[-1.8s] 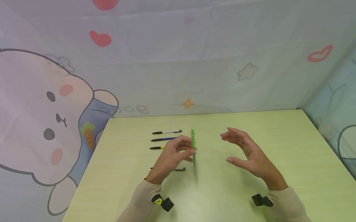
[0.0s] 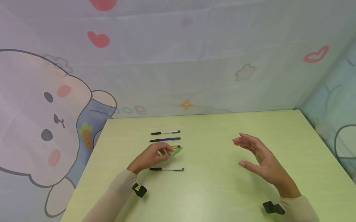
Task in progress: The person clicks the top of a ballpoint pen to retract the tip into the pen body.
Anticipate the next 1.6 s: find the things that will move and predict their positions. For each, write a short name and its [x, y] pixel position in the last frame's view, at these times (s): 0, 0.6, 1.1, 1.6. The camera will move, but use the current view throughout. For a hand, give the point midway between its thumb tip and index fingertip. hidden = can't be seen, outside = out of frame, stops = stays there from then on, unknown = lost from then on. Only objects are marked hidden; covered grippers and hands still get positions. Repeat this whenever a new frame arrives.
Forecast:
right hand: [236, 147] [242, 148] [245, 149] [245, 149]

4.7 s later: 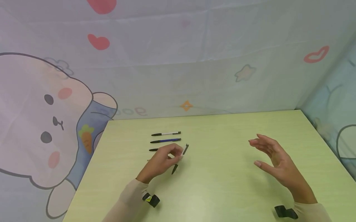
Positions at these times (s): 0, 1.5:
white and black ballpoint pen: [180, 159] [198, 154]
left hand: [182, 153] [197, 146]
right hand: [251, 148] [240, 141]

